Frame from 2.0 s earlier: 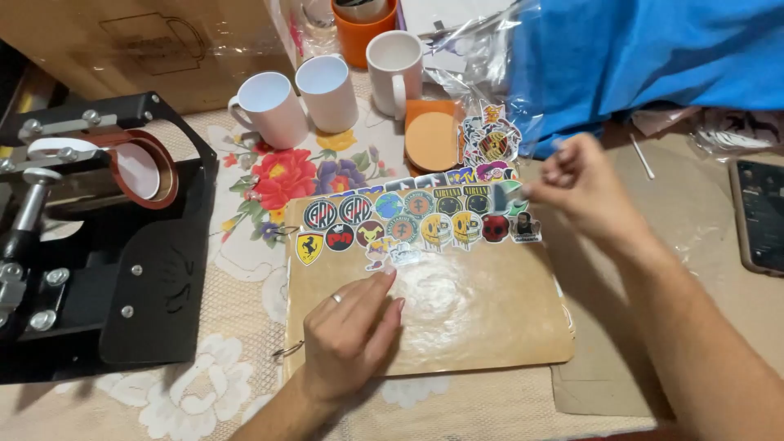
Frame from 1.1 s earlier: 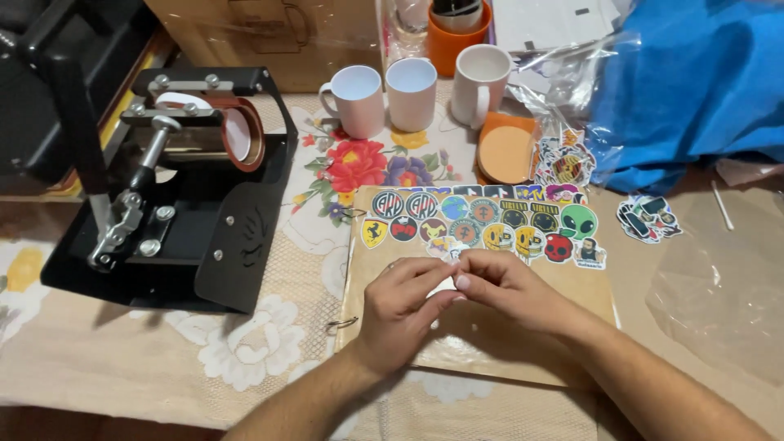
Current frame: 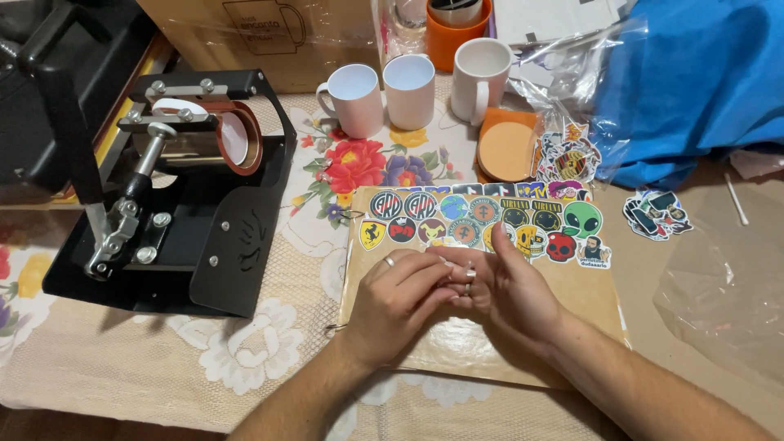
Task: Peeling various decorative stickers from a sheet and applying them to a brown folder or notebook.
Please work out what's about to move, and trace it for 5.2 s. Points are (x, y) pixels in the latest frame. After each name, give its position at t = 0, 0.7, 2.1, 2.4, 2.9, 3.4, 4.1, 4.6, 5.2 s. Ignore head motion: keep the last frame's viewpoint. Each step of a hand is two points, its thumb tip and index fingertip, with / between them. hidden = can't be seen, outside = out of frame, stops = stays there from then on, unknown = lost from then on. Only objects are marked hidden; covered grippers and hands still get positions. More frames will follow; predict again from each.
yellow Ferrari shield sticker: (371, 233) (371, 233) (371, 233) (371, 233) (371, 233) (371, 233) (372, 222) (337, 187) (469, 283)
left hand: (456, 286)/(453, 272) (434, 276)/(437, 273) (312, 169)/(325, 157) (315, 174)/(326, 155) (345, 185)/(344, 178) (369, 255)/(359, 232) (360, 228)/(347, 240) (324, 197)/(329, 193) (465, 288)/(472, 269)
right hand: (497, 224)/(423, 255) (499, 228)/(424, 254) (509, 217)/(469, 224) (492, 226)/(462, 226) (468, 241)/(454, 236) (443, 273)/(436, 262) (411, 332)/(402, 291) (410, 332)/(403, 293) (481, 269)/(482, 265)

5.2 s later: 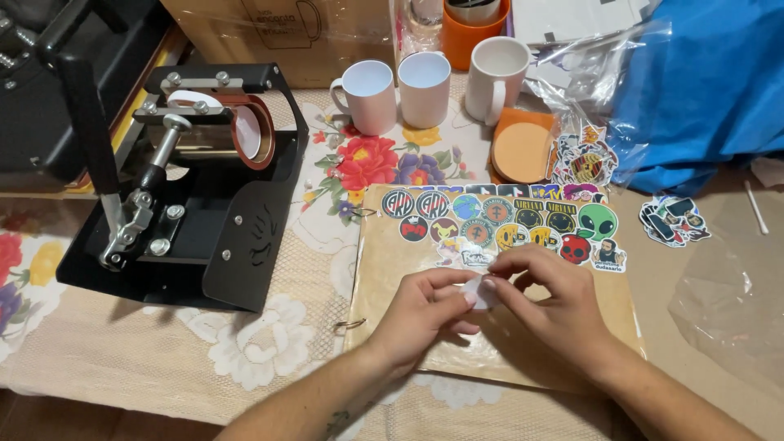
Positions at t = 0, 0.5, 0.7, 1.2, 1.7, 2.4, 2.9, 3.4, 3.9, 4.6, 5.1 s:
yellow Ferrari shield sticker: (478, 292) (466, 280) (467, 280) (475, 286) (473, 291) (470, 287) (469, 292) (468, 286) (471, 291) (472, 287) (472, 281)
left hand: (474, 297)/(480, 277) (465, 291)/(472, 266) (465, 293)/(474, 266) (464, 295)/(474, 270) (466, 297)/(481, 279) (465, 293)/(476, 270) (469, 295)/(478, 275) (464, 292)/(473, 269) (467, 291)/(475, 275) (461, 292)/(466, 274) (461, 290)/(461, 274)
right hand: (491, 279)/(493, 275) (474, 286)/(478, 273) (482, 283)/(481, 277) (503, 272)/(505, 268) (487, 294)/(481, 288) (481, 293)/(478, 295) (481, 296)/(482, 283) (480, 292)/(478, 293) (481, 289)/(483, 285) (511, 271)/(503, 256) (535, 241)/(516, 244)

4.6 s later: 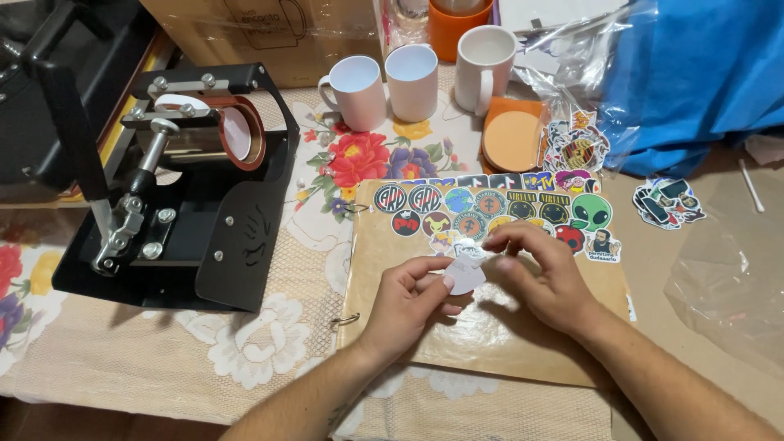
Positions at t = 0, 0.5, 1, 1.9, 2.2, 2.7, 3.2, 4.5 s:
yellow Ferrari shield sticker: (463, 277) (462, 271) (481, 263) (654, 205) stops
left hand: (452, 282)/(457, 264) (451, 279)/(452, 265) (463, 297)/(467, 281) (420, 247)/(432, 232) (443, 266)/(466, 215) (451, 282)/(471, 216) stops
right hand: (499, 258)/(492, 245) (524, 228)/(505, 232) (486, 268)/(503, 280) (496, 231)/(480, 224) (475, 255)/(467, 230) (474, 254)/(474, 237) (475, 250)/(476, 244) (477, 251)/(479, 249)

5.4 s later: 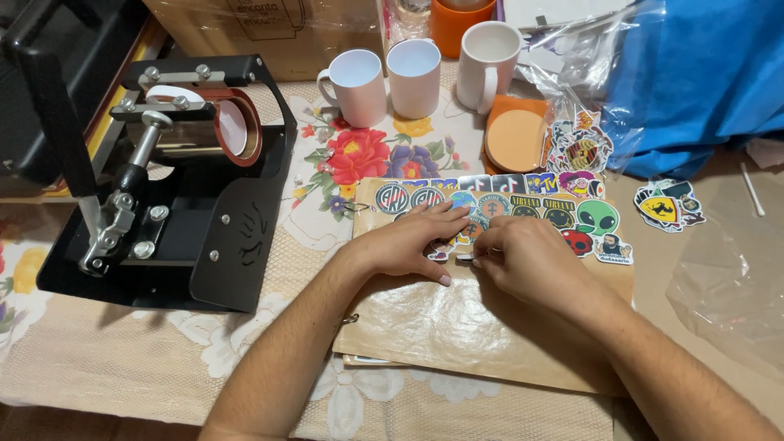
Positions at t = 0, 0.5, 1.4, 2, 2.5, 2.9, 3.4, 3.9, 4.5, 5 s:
black and white La Renga lettering sticker: (466, 256) (470, 252) (466, 259) (469, 253) (463, 250) (472, 245) (499, 258) (481, 261) (474, 263) (469, 267)
left hand: (450, 287)/(471, 215) (451, 290)/(473, 215) (452, 290)/(473, 217) (453, 289)/(472, 216) (452, 289)/(473, 215) (452, 289)/(472, 216) (471, 236)/(469, 241) (472, 261)/(472, 240) (463, 270)/(451, 228) (460, 270)/(441, 227)
right hand: (484, 261)/(478, 258) (478, 262)/(477, 241) (482, 259)/(478, 256) (486, 266)/(482, 262) (470, 259)/(473, 254) (478, 242)/(478, 244) (500, 245)/(499, 269) (497, 249)/(492, 236) (476, 279)/(478, 271) (488, 272)/(481, 272)

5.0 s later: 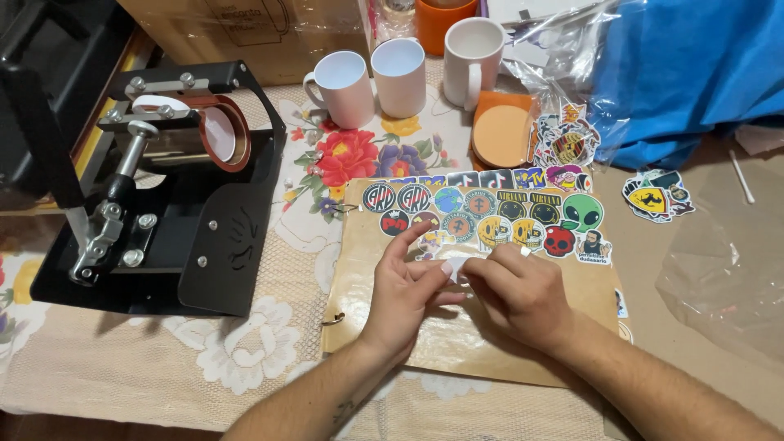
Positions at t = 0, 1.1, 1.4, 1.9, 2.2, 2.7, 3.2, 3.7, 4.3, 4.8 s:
black and white La Renga lettering sticker: (456, 266) (451, 260) (464, 280) (476, 279) (472, 288) (479, 291) (640, 170) (643, 186) (646, 202) (646, 202)
left hand: (446, 269)/(428, 227) (451, 269)/(433, 235) (445, 283)/(447, 249) (440, 289)/(439, 254) (459, 292)/(447, 267) (462, 295)/(461, 282) (456, 285)/(458, 262) (465, 291)/(465, 276) (464, 299)/(471, 284) (459, 288)/(478, 269)
right hand: (474, 271)/(466, 271) (497, 233)/(482, 223) (488, 240)/(476, 275) (520, 290)/(497, 280) (499, 296)/(492, 303) (510, 300)/(496, 296) (662, 168)/(667, 172) (637, 149)/(582, 150) (524, 230)/(437, 259) (470, 275)/(461, 240)

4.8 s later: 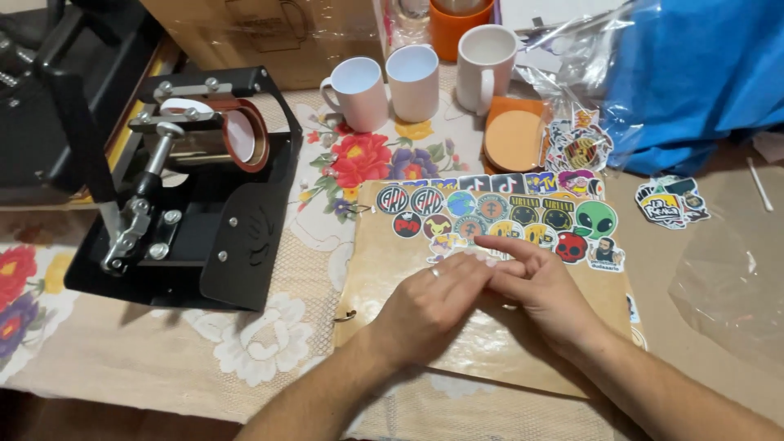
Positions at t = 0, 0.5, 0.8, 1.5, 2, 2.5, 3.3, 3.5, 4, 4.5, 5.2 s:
yellow and purple cartoon character sticker: (441, 245) (441, 245) (441, 245) (441, 245) (435, 229) (465, 217) (486, 277) (486, 276) (476, 289) (481, 275) (481, 285)
left hand: (471, 286)/(490, 268) (322, 170)/(334, 157) (323, 167)/(326, 165) (437, 269)/(433, 187) (433, 308)/(423, 187) (432, 261)/(413, 164) (474, 279)/(491, 286) (477, 284)/(492, 290) stops
right hand: (482, 276)/(473, 241) (471, 283)/(466, 259) (480, 281)/(476, 263) (449, 254)/(449, 228) (452, 233)/(451, 229) (475, 210)/(479, 209) (497, 289)/(486, 276) (492, 292)/(487, 279) (487, 288)/(495, 288) (477, 292)/(480, 277) (494, 281)/(495, 285)

